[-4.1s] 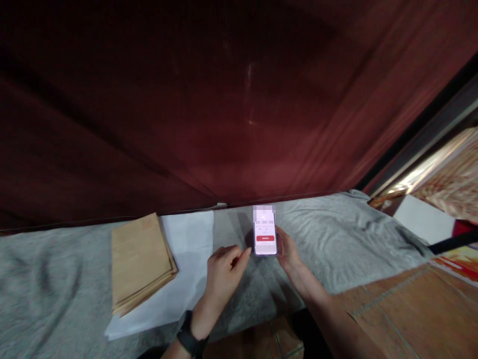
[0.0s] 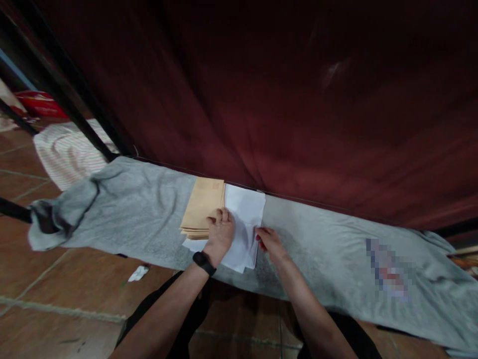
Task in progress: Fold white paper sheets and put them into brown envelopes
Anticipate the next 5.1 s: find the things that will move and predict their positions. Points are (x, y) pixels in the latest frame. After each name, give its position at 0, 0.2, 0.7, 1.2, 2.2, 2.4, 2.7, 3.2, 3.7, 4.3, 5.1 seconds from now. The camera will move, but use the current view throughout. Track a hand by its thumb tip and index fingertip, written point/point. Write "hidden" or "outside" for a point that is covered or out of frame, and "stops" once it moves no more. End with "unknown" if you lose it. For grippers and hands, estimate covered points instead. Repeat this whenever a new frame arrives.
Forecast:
white paper sheet: (239, 227) (240, 227) (264, 227) (296, 238) (296, 240) (295, 240) (295, 239) (295, 241) (314, 222) (312, 253) (295, 254)
left hand: (226, 222)/(230, 214) (227, 224)/(232, 214) (231, 222)/(234, 213) (265, 234)/(267, 223) (290, 247)/(291, 231) (290, 248)/(288, 230) (287, 247)/(281, 227) (278, 227)/(273, 217) (294, 214)/(289, 214) (278, 242)/(289, 246) (297, 256)/(299, 238)
right hand: (255, 228)/(256, 237) (250, 226)/(254, 235) (285, 222)/(286, 226) (321, 246)/(318, 247) (294, 237)/(294, 225) (301, 237)/(303, 224) (317, 237)/(321, 227) (321, 234)/(321, 229) (346, 220)/(342, 221) (337, 260)/(337, 257) (288, 257)/(285, 238)

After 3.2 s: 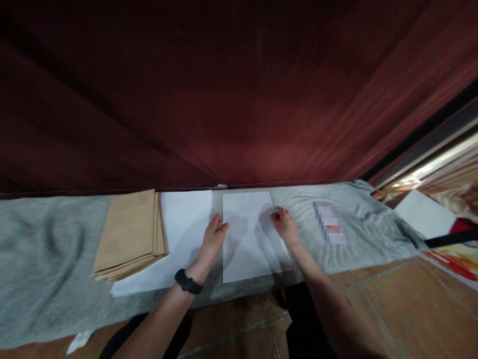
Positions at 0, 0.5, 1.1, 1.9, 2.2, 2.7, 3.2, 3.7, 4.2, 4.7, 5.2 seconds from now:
white paper sheet: (249, 232) (254, 211) (258, 243) (248, 247) (247, 247) (250, 245) (250, 244) (252, 246) (251, 242) (251, 235) (253, 234)
left hand: (227, 225)/(222, 215) (228, 211)/(225, 211) (219, 246)/(232, 247) (248, 250)/(248, 230) (250, 253)/(245, 230) (244, 255)/(237, 233) (261, 295)/(256, 253) (244, 304)/(259, 278) (230, 261)/(227, 269) (232, 254)/(233, 253) (233, 253)/(233, 252)
right hand: (273, 216)/(272, 210) (282, 199)/(281, 200) (283, 240)/(282, 237) (242, 253)/(236, 234) (248, 244)/(244, 228) (266, 233)/(264, 218) (254, 250)/(247, 235) (272, 246)/(263, 233) (294, 278)/(272, 264) (283, 252)/(285, 262) (281, 246)/(278, 251)

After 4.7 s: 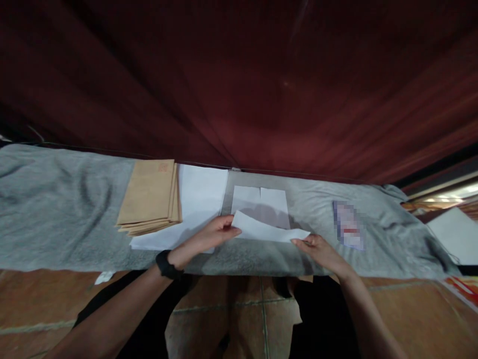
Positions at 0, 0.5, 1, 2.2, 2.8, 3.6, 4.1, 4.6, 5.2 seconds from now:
white paper sheet: (263, 219) (265, 220) (263, 213) (262, 210) stops
left hand: (243, 233)/(243, 233) (243, 232)/(242, 232) (242, 217)/(233, 224) (238, 205)/(234, 208) (239, 204)/(234, 204) (239, 203)/(234, 204) (247, 206)/(245, 200) (260, 220)/(263, 207) (257, 220)/(259, 205)
right hand: (293, 242)/(293, 253) (293, 236)/(287, 241) (288, 221)/(288, 229) (286, 211)/(289, 216) (287, 209)/(290, 211) (263, 216)/(266, 202) (263, 215)/(266, 202) (266, 215)/(268, 202) (262, 206)/(264, 195)

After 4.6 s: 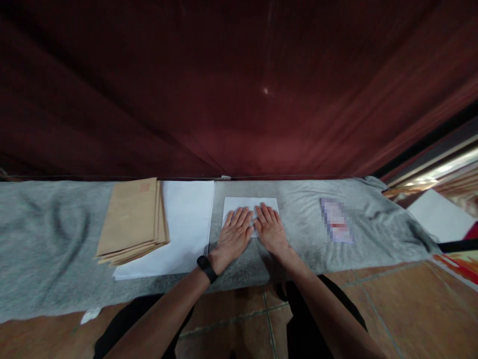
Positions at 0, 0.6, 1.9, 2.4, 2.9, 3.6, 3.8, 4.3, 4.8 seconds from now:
left hand: (251, 229)/(252, 214) (248, 228)/(248, 213) (246, 216)/(243, 201) (241, 216)/(236, 202) (251, 221)/(249, 207) (252, 223)/(250, 208) (248, 221)/(250, 208) (247, 215)/(245, 201) (254, 222)/(253, 207)
right hand: (256, 222)/(257, 208) (251, 214)/(252, 202) (260, 213)/(264, 200) (255, 217)/(258, 204) (255, 220)/(253, 207) (264, 215)/(267, 203) (253, 217)/(252, 205) (258, 215)/(261, 202) (261, 216)/(265, 203)

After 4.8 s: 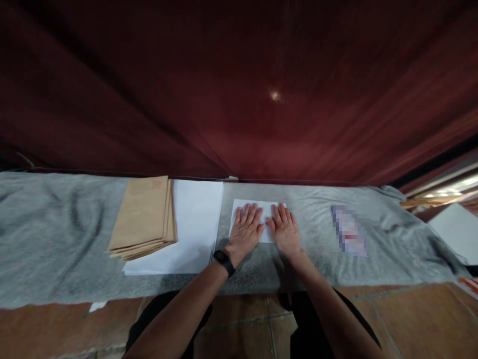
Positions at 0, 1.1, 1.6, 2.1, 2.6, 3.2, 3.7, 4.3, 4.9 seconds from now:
left hand: (263, 226)/(263, 211) (257, 222)/(255, 207) (249, 219)/(246, 204) (258, 242)/(260, 223) (248, 247)/(245, 225) (263, 233)/(263, 217) (245, 223)/(243, 206) (257, 218)/(257, 204) (247, 216)/(243, 201)
right hand: (270, 221)/(275, 207) (271, 221)/(273, 208) (280, 219)/(284, 207) (260, 238)/(259, 221) (272, 246)/(280, 226) (264, 230)/(264, 216) (275, 225)/(282, 212) (264, 218)/(266, 206) (285, 217)/(288, 207)

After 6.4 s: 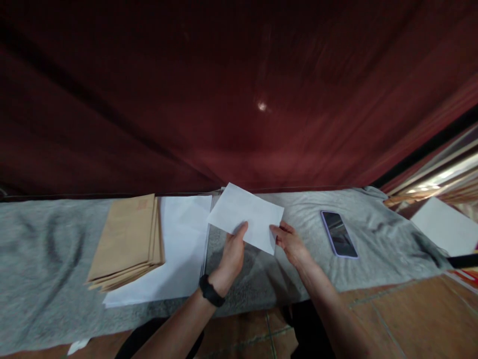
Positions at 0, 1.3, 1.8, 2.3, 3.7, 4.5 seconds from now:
white paper sheet: (246, 216) (252, 236) stops
left hand: (245, 221)/(246, 217) (241, 243)/(238, 224) (264, 260)/(254, 234) (263, 268)/(250, 239) (249, 232)/(246, 217) (234, 234)/(227, 217)
right hand: (271, 227)/(269, 225) (256, 247)/(252, 229) (257, 255)/(251, 237) (264, 251)/(267, 232) (258, 233)/(258, 220) (277, 230)/(282, 218)

